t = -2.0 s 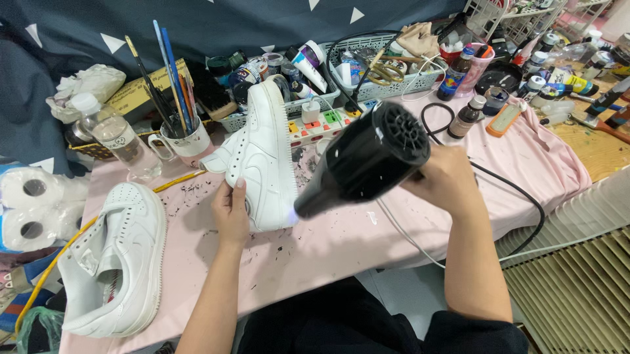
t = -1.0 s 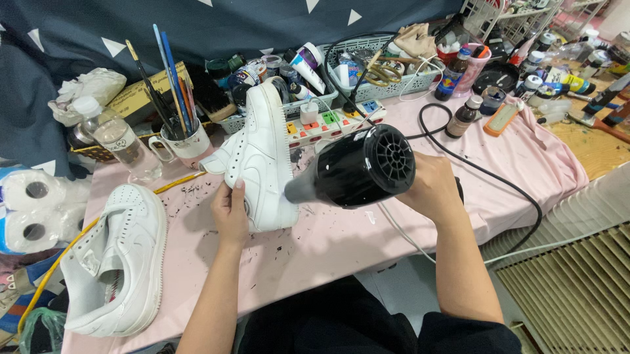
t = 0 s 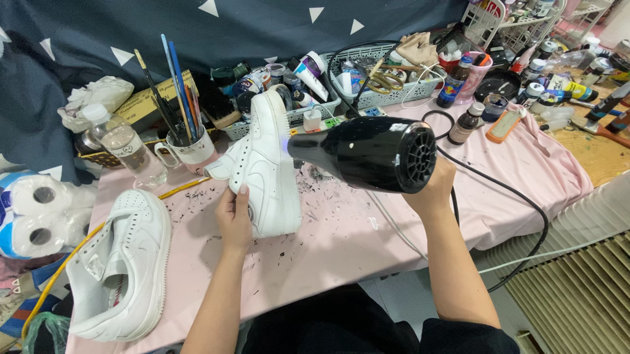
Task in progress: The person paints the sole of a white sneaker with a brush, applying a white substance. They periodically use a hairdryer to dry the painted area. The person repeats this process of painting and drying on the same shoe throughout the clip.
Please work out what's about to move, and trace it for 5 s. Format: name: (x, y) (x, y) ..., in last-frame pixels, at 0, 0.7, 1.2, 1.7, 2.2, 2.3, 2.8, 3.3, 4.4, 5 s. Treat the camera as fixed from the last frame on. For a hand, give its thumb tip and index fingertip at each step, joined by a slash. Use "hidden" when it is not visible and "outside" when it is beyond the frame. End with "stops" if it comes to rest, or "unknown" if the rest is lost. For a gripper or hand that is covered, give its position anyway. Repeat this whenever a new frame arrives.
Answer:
black hairdryer: (376, 155) (364, 184) (395, 138) (368, 180) (399, 131) (394, 139) (376, 153) (388, 162) (394, 160) (394, 160)
thin clear-handled paintbrush: hidden hidden hidden hidden hidden hidden hidden (350, 139) (361, 129) (351, 136)
right hand: (404, 161)/(406, 166) (390, 195)/(397, 184) (409, 147)/(414, 146) (394, 198)/(402, 184) (405, 142)/(413, 138) (404, 155)/(413, 149) (393, 183)/(396, 166) (401, 191)/(410, 179) (356, 123)/(355, 128) (341, 136)/(344, 139)

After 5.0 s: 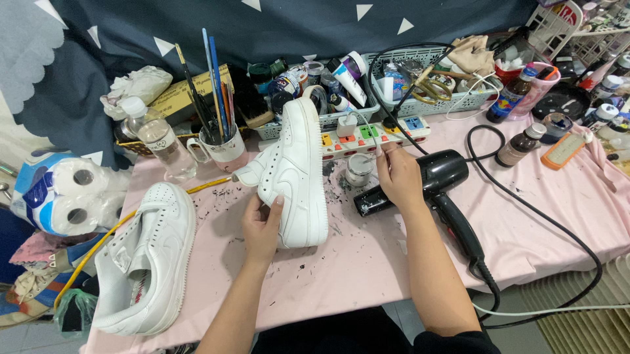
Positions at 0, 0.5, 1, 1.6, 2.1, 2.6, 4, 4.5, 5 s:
white sneaker: (296, 175) (291, 176) (299, 196) (299, 200) (300, 198) stops
thin clear-handled paintbrush: (388, 150) (397, 158) (408, 170) (387, 185) (389, 185) (389, 187) (348, 223) (368, 229) (382, 205)
left hand: (281, 198)/(278, 187) (276, 196)/(270, 182) (282, 196)/(281, 182) (282, 197)/(274, 172) (282, 196)/(273, 173) stops
right hand: (378, 151)/(380, 154) (399, 151)/(392, 155) (401, 166)/(407, 167) (376, 183)/(381, 182) (380, 185)/(383, 183) (385, 182)/(390, 186) (345, 215)/(352, 221) (352, 212)/(356, 225) (375, 199)/(380, 202)

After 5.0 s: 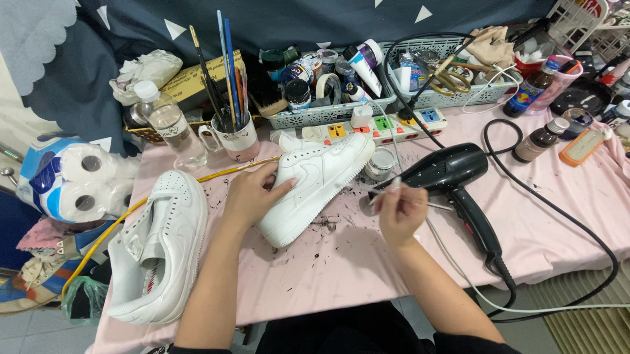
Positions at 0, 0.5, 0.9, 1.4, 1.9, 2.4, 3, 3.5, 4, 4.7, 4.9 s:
thin clear-handled paintbrush: (399, 198) (365, 226) (408, 195) (374, 212) (361, 236) (393, 198) (343, 213) (348, 246) (373, 204) (404, 183) (418, 175)
right hand: (393, 191)/(397, 194) (356, 211)/(360, 223) (405, 187)/(400, 201) (371, 202)/(374, 207) (354, 223)/(363, 232) (393, 192)/(397, 192) (350, 201)/(359, 205) (335, 235)/(346, 238) (369, 198)/(375, 203) (401, 175)/(405, 181) (414, 169)/(420, 174)

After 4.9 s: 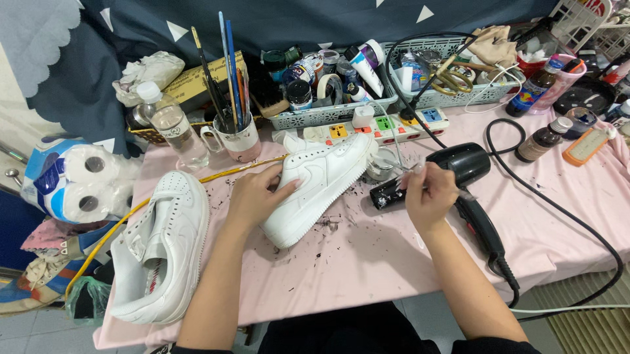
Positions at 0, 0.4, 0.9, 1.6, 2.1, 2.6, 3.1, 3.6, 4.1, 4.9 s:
thin clear-handled paintbrush: (417, 175) (400, 188) (382, 205) (386, 206) (413, 194) (414, 192) (410, 189) (410, 188) (412, 192) (424, 170)
right hand: (414, 169)/(419, 174) (387, 179)/(392, 185) (377, 198)/(389, 202) (387, 197)/(391, 205) (410, 185)/(417, 189) (413, 183)/(418, 185) (407, 181)/(414, 184) (408, 180)/(415, 183) (407, 183)/(411, 186) (415, 162)/(418, 167)

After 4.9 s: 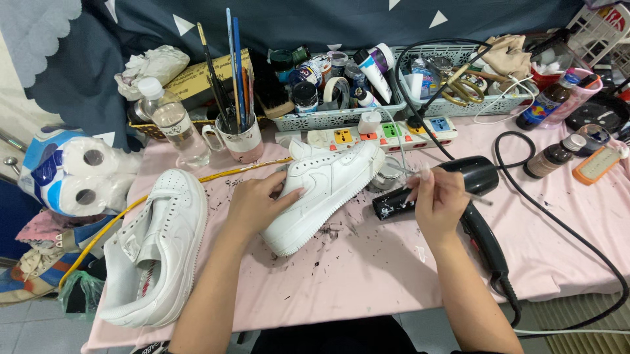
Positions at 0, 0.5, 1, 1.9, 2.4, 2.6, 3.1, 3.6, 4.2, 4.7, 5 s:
thin clear-handled paintbrush: (431, 182) (406, 191) (401, 210) (413, 159) (463, 158) (466, 159) (455, 164) (408, 201) (404, 219) (416, 210) (426, 212)
right hand: (423, 173)/(426, 179) (405, 182)/(408, 190) (406, 196)/(412, 203) (400, 155)/(412, 158) (476, 147)/(475, 154) (479, 152)/(479, 153) (446, 151)/(449, 159) (408, 190)/(411, 193) (398, 208)/(406, 213) (415, 205)/(420, 208) (417, 199)/(420, 206)

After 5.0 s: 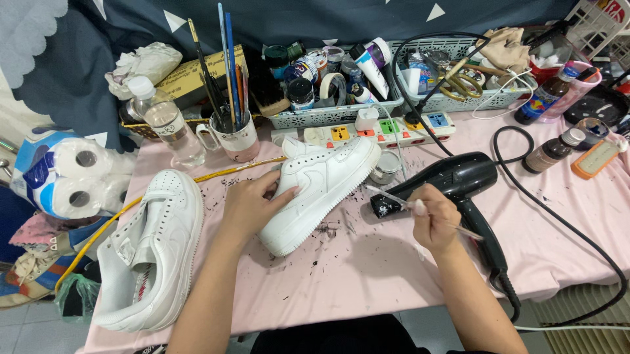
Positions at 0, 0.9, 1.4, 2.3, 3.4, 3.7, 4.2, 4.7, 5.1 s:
thin clear-handled paintbrush: (423, 212) (446, 176) (414, 144) (430, 194) (420, 200) (417, 200) (422, 206) (422, 209) (408, 213)
right hand: (414, 199)/(417, 205) (446, 168)/(443, 172) (400, 142)/(410, 145) (430, 187)/(433, 189) (420, 191)/(422, 194) (416, 196)/(418, 198) (415, 196)/(418, 199) (414, 199)/(418, 203) (404, 208)/(411, 211)

